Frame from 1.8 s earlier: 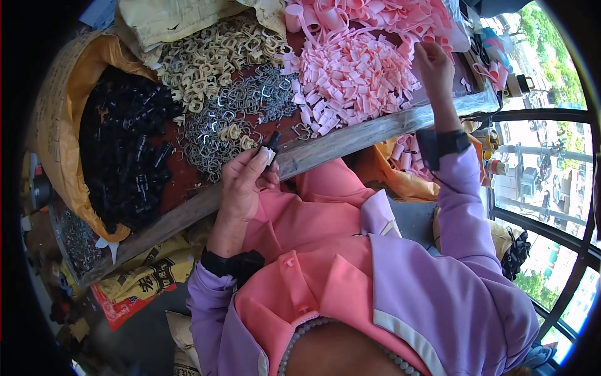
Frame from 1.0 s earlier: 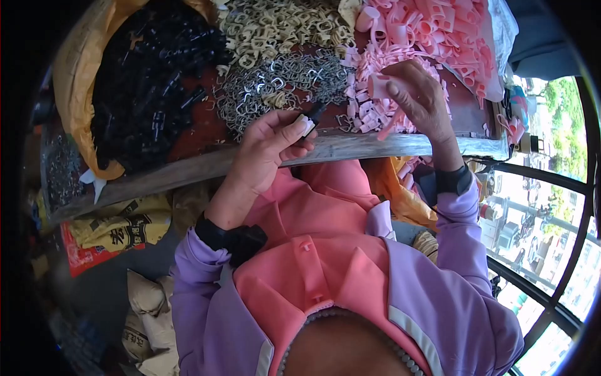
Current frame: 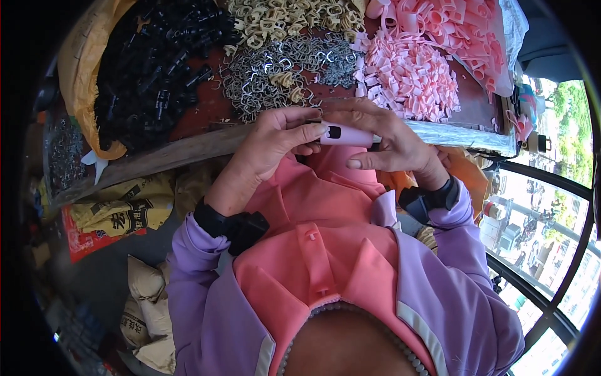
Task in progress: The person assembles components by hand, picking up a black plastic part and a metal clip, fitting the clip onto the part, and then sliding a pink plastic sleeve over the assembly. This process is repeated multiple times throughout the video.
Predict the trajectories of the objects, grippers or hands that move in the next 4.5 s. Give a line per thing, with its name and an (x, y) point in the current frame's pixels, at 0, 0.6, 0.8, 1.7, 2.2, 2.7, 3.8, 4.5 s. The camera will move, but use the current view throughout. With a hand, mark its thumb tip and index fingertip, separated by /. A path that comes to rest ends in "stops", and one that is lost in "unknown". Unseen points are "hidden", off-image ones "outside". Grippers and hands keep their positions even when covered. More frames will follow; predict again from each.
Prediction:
pink plastic sleeve: (347, 136) (428, 140) (472, 161) hidden hidden hidden hidden hidden
black plastic part: (198, 77) (198, 77) (198, 77) (198, 77) (198, 77) (207, 76) (280, 94) (288, 105)
left hand: (321, 128)/(325, 117) (318, 127)/(317, 108) (300, 115)/(304, 102) (274, 105)/(273, 89) (280, 82)/(280, 67) (209, 80)/(204, 69) (270, 84)/(279, 74) (267, 102)/(283, 98)
right hand: (347, 166)/(333, 114) (419, 159)/(423, 120) (470, 157)/(476, 148) (463, 129)/(467, 122) (334, 106)/(331, 97) (311, 91)/(314, 86) (292, 102)/(297, 99) (295, 116)/(299, 111)

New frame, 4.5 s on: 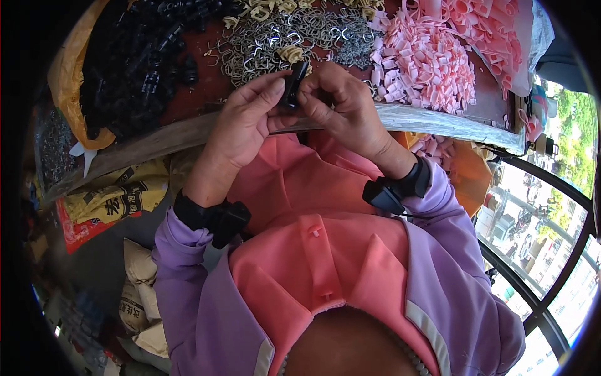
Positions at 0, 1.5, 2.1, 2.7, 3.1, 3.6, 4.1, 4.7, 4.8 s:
black plastic part: (295, 86) (248, 84) (247, 79) (252, 72) (259, 74) (276, 84) (284, 95) (248, 84) (245, 83)
left hand: (270, 82)/(289, 76) (238, 93)/(253, 85) (235, 90)/(250, 79) (239, 85)/(255, 71) (246, 86)/(260, 72) (258, 94)/(275, 82) (265, 102)/(284, 95) (241, 95)/(254, 88) (237, 93)/(250, 86)
right hand: (303, 99)/(308, 92) (294, 74)/(293, 67) (289, 73)/(289, 69) (293, 89)/(295, 85) (296, 78)/(299, 74) (293, 94)/(296, 87) (303, 106)/(304, 98) (282, 49)/(285, 44) (269, 31)/(272, 26)

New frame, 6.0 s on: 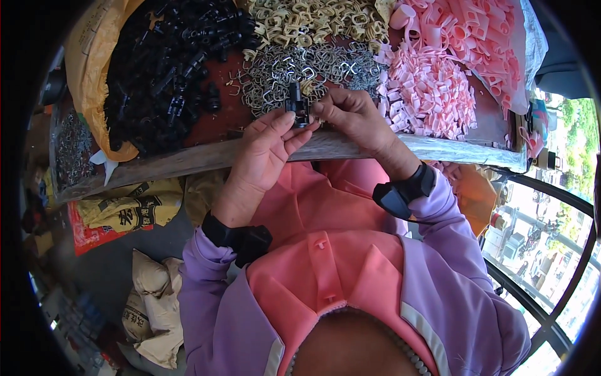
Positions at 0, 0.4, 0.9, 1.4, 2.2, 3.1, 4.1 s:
black plastic part: (298, 105) (307, 116) (314, 131) (314, 134) (318, 126) (327, 123) (347, 139)
beige plastic clip: (316, 109) (313, 125) (316, 137) (315, 127) (318, 129) (328, 127) hidden
left hand: (285, 115)/(295, 108) (290, 124)/(304, 118) (295, 132)/(309, 132) (296, 126)/(311, 128) (308, 129)/(320, 129) (317, 129)/(327, 123) (338, 130)/(352, 139)
right hand: (317, 107)/(318, 117) (324, 119)/(321, 119) (323, 133)/(325, 135) (318, 120)/(321, 123) (381, 105)/(384, 99) (348, 134)/(343, 123) (342, 154)/(351, 124)

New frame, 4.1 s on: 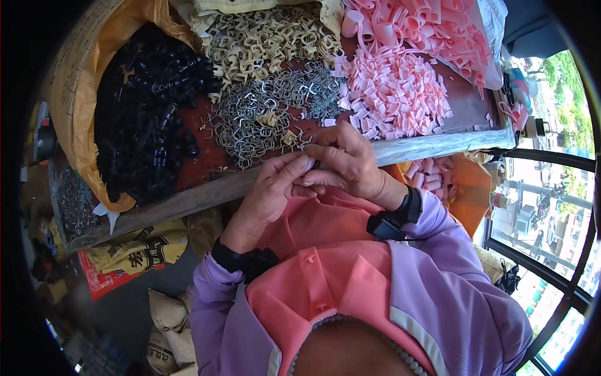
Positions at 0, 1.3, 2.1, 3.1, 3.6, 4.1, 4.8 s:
small pink plastic button: (309, 163) (297, 164) hidden hidden hidden hidden hidden
pink plastic sleeve: hidden (336, 141) (322, 165) (339, 167) hidden hidden hidden
left hand: (301, 155)/(319, 160) (292, 163)/(300, 150) (294, 164)/(298, 151) (296, 179)/(297, 157) (184, 146)/(171, 135) (196, 145)/(189, 136) (202, 150)/(192, 141)
right hand: (310, 177)/(312, 148) (329, 141)/(343, 126) (316, 168)/(312, 133) (341, 194)/(338, 160) (445, 163)/(452, 159) (325, 125)/(325, 118) (332, 122)/(332, 116)

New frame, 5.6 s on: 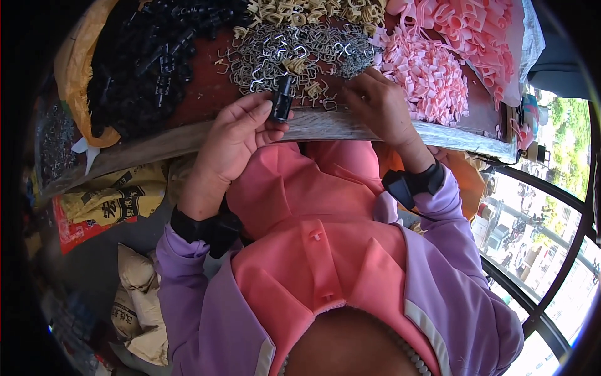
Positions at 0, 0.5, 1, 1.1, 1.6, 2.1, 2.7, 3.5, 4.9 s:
black plastic part: (283, 100) (316, 133) (305, 133) (300, 125) (271, 129) (264, 110) (270, 100) (277, 99) (296, 116)
metal wire clip: hidden hidden hidden hidden hidden (292, 70) (295, 86) (301, 99) hidden
left hand: (262, 105)/(276, 95) (293, 127)/(312, 120) (296, 132)/(311, 127) (288, 128)/(303, 123) (258, 131)/(275, 128) (251, 116)/(265, 111) (258, 110)/(268, 104) (260, 109)/(277, 100) (281, 122)/(296, 116)
right hand: (351, 92)/(355, 88) (322, 145)/(322, 137) (311, 140)/(312, 134) (308, 131)/(308, 125) (287, 88)/(290, 86) (297, 78)/(298, 74) (303, 78)/(303, 84) (306, 102)/(306, 106) (307, 129)/(316, 121)

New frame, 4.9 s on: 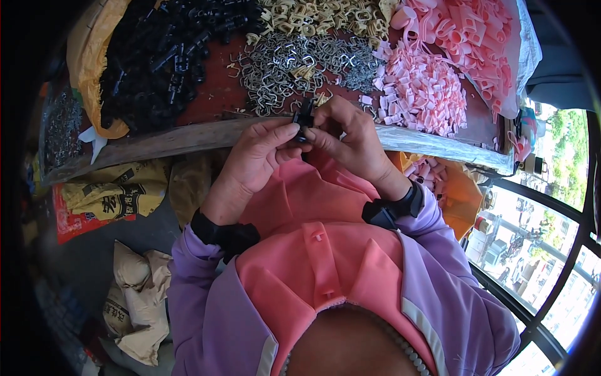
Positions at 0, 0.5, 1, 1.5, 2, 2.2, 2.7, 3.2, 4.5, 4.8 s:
black plastic part: (304, 120) (298, 123) (286, 110) (289, 112) (284, 115) (283, 114) (291, 113) (306, 128) (299, 130) (311, 126)
beige plastic clip: (321, 100) (321, 100) (323, 110) hidden hidden hidden (305, 117) (308, 139) hidden hidden
small pink plastic button: hidden hidden hidden hidden hidden hidden hidden hidden (309, 120) (307, 137)
left hand: (289, 126)/(304, 122) (283, 130)/(297, 125) (272, 117)/(285, 113) (275, 119)/(287, 116) (269, 120)/(280, 118) (273, 120)/(280, 117) (281, 124)/(288, 117) (295, 135)/(304, 127) stops
right hand: (313, 134)/(322, 126) (333, 115)/(335, 106) (321, 103)/(327, 102) (320, 101)/(327, 93) (320, 108)/(321, 101) (320, 103)/(321, 95) (311, 108)/(310, 115) (313, 129)/(318, 127) (313, 129)/(309, 117) (306, 147)/(310, 126)

